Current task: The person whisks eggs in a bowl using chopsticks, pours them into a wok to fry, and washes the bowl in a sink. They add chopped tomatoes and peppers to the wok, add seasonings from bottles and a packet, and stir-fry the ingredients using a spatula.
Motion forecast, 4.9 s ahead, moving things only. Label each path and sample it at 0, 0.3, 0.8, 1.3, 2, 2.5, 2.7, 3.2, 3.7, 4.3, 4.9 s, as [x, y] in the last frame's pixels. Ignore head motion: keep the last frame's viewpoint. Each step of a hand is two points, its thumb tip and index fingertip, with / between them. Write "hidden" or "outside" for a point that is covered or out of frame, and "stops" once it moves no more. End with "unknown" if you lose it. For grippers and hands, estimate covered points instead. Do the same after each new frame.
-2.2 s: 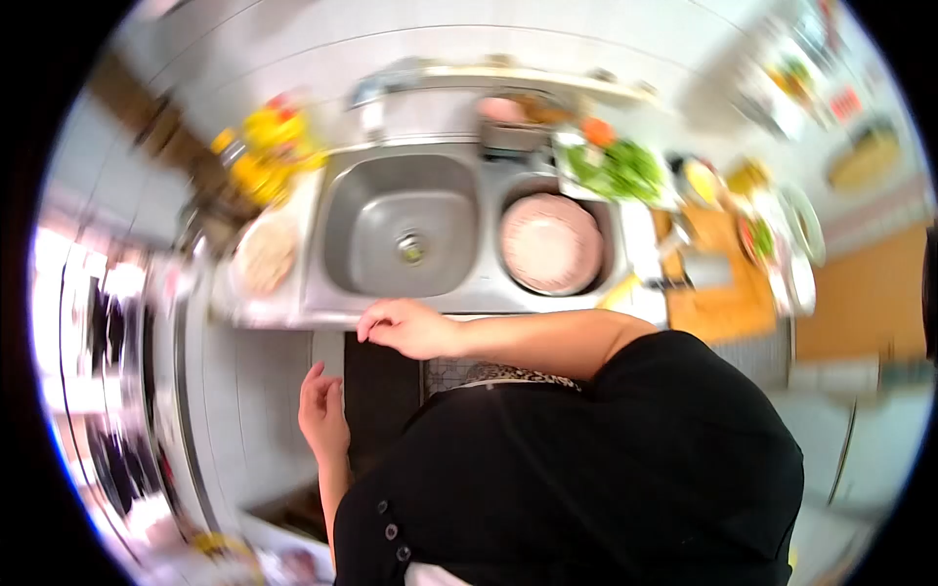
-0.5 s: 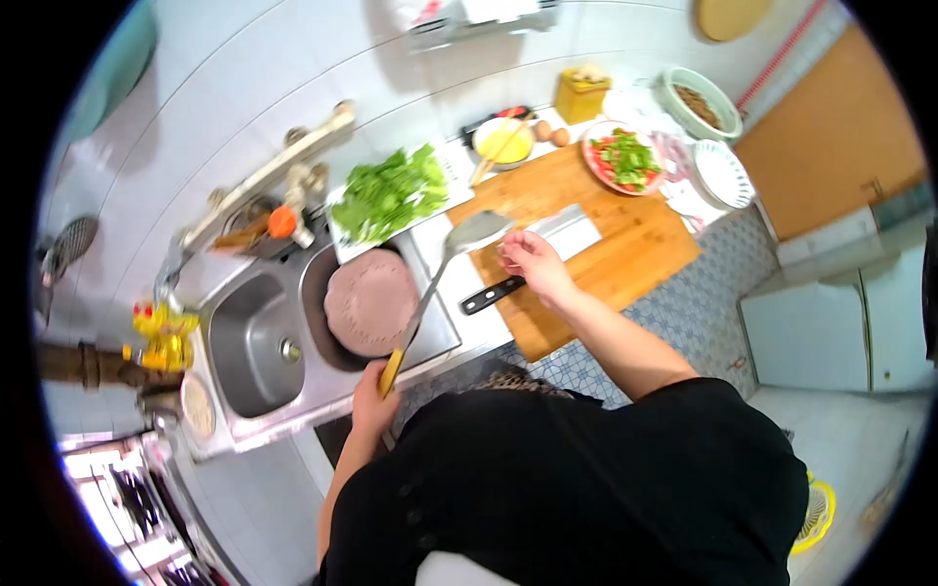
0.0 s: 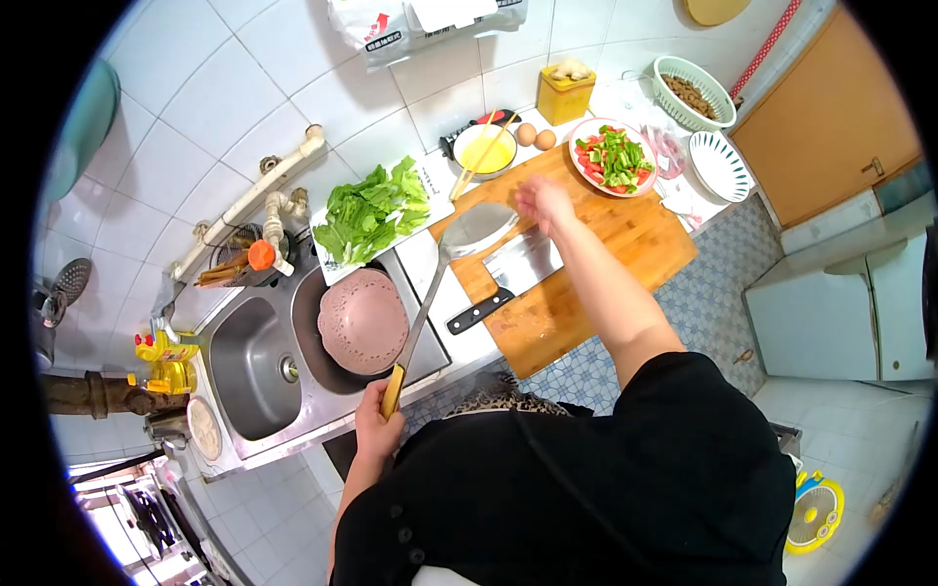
metal spatula with yellow handle: [435, 286] [454, 271] [464, 258] [469, 244] [482, 262] [482, 262] [482, 262] [482, 262] [482, 262] hidden hidden
small light blue bowl with white interior: [485, 149] [485, 149] [484, 149] [483, 150] [483, 152] [477, 144] [439, 181] [277, 380] [230, 506] [231, 585] outside
pair of wooden chopsticks: [479, 157] [479, 157] [479, 157] [479, 157] [480, 154] [432, 169] [396, 199] [235, 435] [223, 548] outside outside
left hand: [395, 411]/[393, 384] [407, 370]/[400, 345] [419, 335]/[412, 310] [455, 276]/[449, 264] [470, 197]/[458, 174] [398, 186]/[397, 178] [375, 207]/[369, 199] [226, 421]/[233, 418] [210, 538]/[222, 536] outside outside
right hand: [533, 178]/[528, 175] [536, 163]/[541, 156] [502, 161]/[520, 147] [503, 161]/[499, 151] [502, 159]/[499, 150] [500, 158]/[504, 133] [471, 190]/[474, 158] [307, 371]/[291, 330] [238, 498]/[223, 467] [224, 578]/[221, 565] outside

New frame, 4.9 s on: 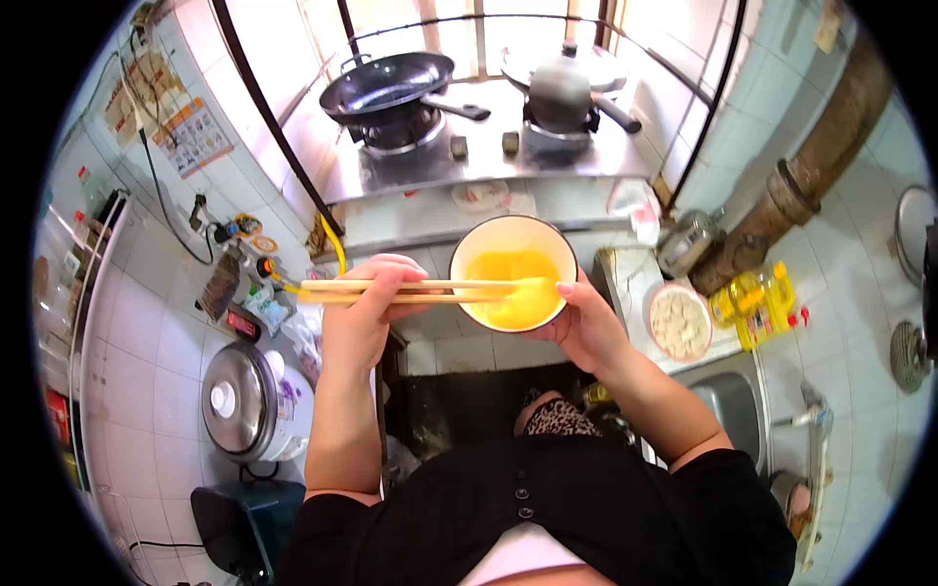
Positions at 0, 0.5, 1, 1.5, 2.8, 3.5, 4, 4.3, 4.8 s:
small light blue bowl with white interior: [513, 272] [443, 93] [418, 41] [424, 37] [404, 28] [384, 18] [376, 18] [375, 19] [374, 8]
pair of wooden chopsticks: [410, 292] [350, 90] [339, 36] [350, 24] [365, 41] [359, 50] [353, 47] [349, 47] [343, 43]
left hand: [392, 265]/[414, 273] [333, 64]/[349, 84] [330, 23]/[344, 34] [352, 12]/[360, 23] [369, 33]/[372, 37] [358, 42]/[362, 44] [355, 37]/[356, 39] [351, 42]/[352, 42] [348, 37]/[348, 39]
right hand: [561, 280]/[533, 252] [485, 82]/[466, 86] [447, 32]/[437, 36] [446, 28]/[442, 32] [406, 29]/[420, 5] [393, 26]/outside [386, 26]/outside [388, 26]/outside [386, 15]/outside

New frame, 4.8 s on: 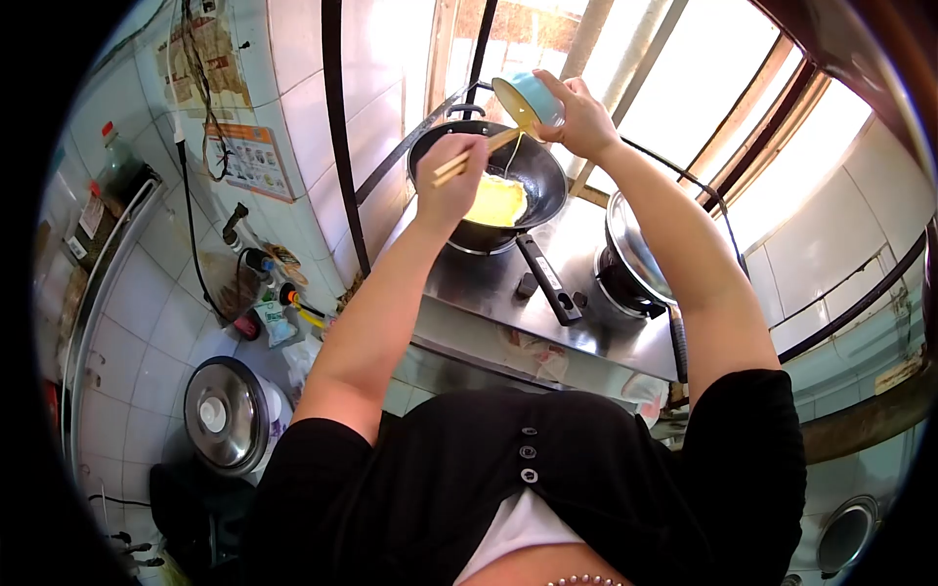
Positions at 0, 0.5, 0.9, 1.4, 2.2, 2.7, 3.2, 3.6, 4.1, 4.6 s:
small light blue bowl with white interior: [528, 104] [524, 109] [521, 112] [549, 137] [602, 194] [698, 488] outside [600, 582] [598, 581] outside
pair of wooden chopsticks: [475, 154] [480, 152] [498, 156] [472, 134] [533, 181] [671, 453] [623, 545] [601, 567] outside outside
left hand: [484, 146]/[483, 145] [487, 144]/[486, 147] [495, 139]/[493, 151] [481, 129]/[474, 135] [507, 157]/[511, 162] [673, 438]/[667, 433] [638, 535]/[630, 537] [604, 567]/[604, 566] outside outside

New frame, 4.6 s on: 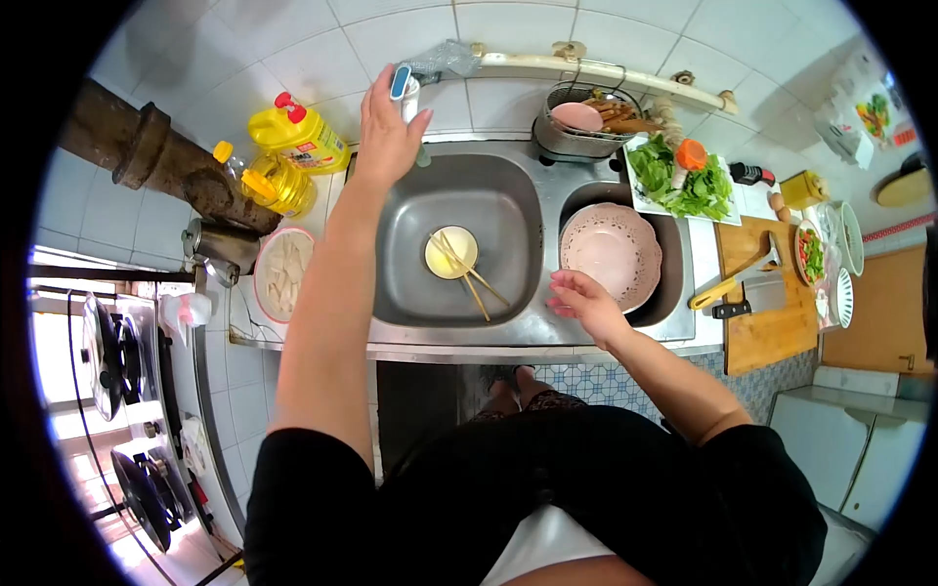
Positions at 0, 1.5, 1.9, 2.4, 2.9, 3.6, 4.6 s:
metal spatula with yellow handle: [739, 275] [739, 275] [739, 275] [739, 275] [739, 275] [739, 275] [758, 247]
small light blue bowl with white interior: [451, 251] [451, 250] [459, 227] [449, 241] [453, 255] stops
left hand: [421, 113]/[397, 73] [447, 263]/[444, 270] [444, 235]/[444, 234] [440, 252]/[440, 253] [408, 147]/[379, 138] [421, 198]/[404, 186] [719, 298]/[715, 289]
right hand: [555, 288]/[548, 277] [554, 312]/[546, 303] [583, 319]/[575, 310] [580, 327]/[573, 318] [582, 325]/[573, 314] [722, 340]/[716, 329] [810, 289]/[803, 287]

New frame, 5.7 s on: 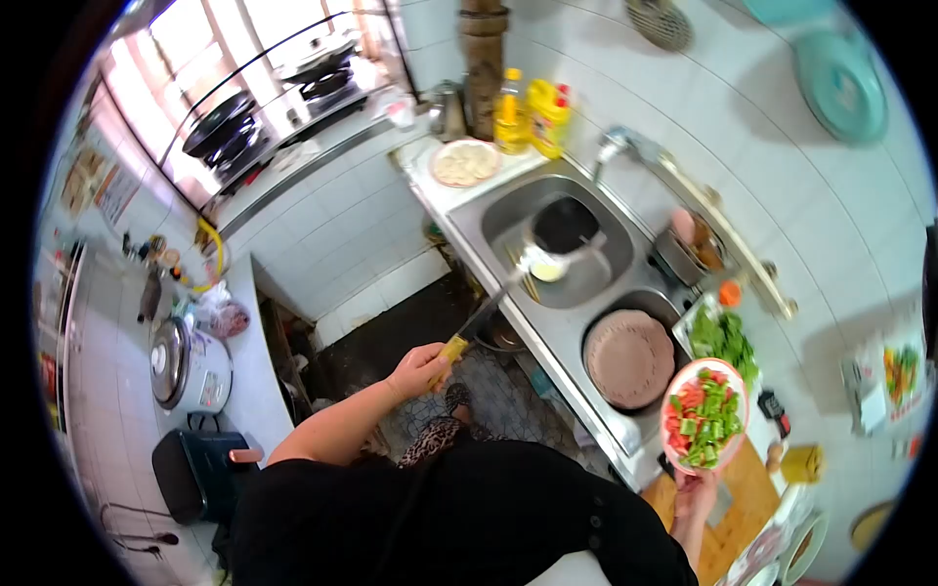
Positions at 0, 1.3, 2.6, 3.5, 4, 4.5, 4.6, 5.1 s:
metal spatula with yellow handle: [498, 296] [181, 96] [189, 88] [196, 88] [190, 93] [197, 99] [195, 98] [191, 93]
pink-rimmed plate of chopped tomatoes and green peppers: [705, 416] [292, 120] [292, 113] [297, 109] [309, 106] [320, 100] stops
left hand: [448, 357]/[458, 361] [164, 138]/[164, 128] [171, 117]/[177, 117] [184, 117]/[186, 120] [174, 129]/[176, 124] [181, 133]/[181, 127] [180, 131]/[179, 125] [174, 118]/[175, 120]
right hand: [699, 468]/[712, 448] [315, 114]/[314, 111] [309, 110]/[312, 107] [316, 106]/[318, 102] [324, 106]/[328, 103] [332, 105]/[338, 101] [331, 105]/[338, 101] [324, 105]/[326, 109]

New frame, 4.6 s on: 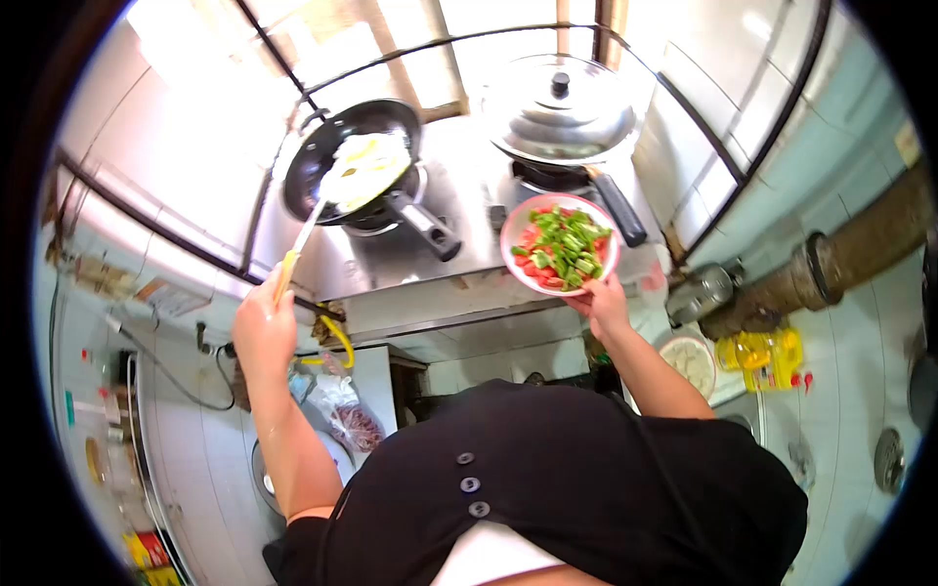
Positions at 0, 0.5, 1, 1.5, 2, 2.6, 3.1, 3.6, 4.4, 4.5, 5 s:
metal spatula with yellow handle: [308, 230] [299, 220] [282, 211] [315, 168] [322, 135] [319, 187] [296, 199] [313, 198] [302, 210] [304, 202] [290, 237]
left hand: [286, 294]/[278, 265] [262, 255]/[264, 248] [248, 204]/[252, 222] [271, 197]/[267, 193] [297, 167]/[298, 171] [289, 215]/[291, 221] [266, 236]/[268, 241] [286, 235]/[293, 225] [273, 258]/[281, 245] [279, 249]/[287, 239] [284, 279]/[281, 257]
right hand: [585, 283]/[590, 263] [573, 273]/[569, 268] [566, 271]/[566, 268] [567, 271]/[563, 268] [567, 273]/[569, 269] [571, 271]/[565, 272] [575, 270]/[567, 271] [578, 270]/[567, 271] [577, 269]/[565, 263] [577, 269]/[564, 265] [582, 274]/[573, 270]

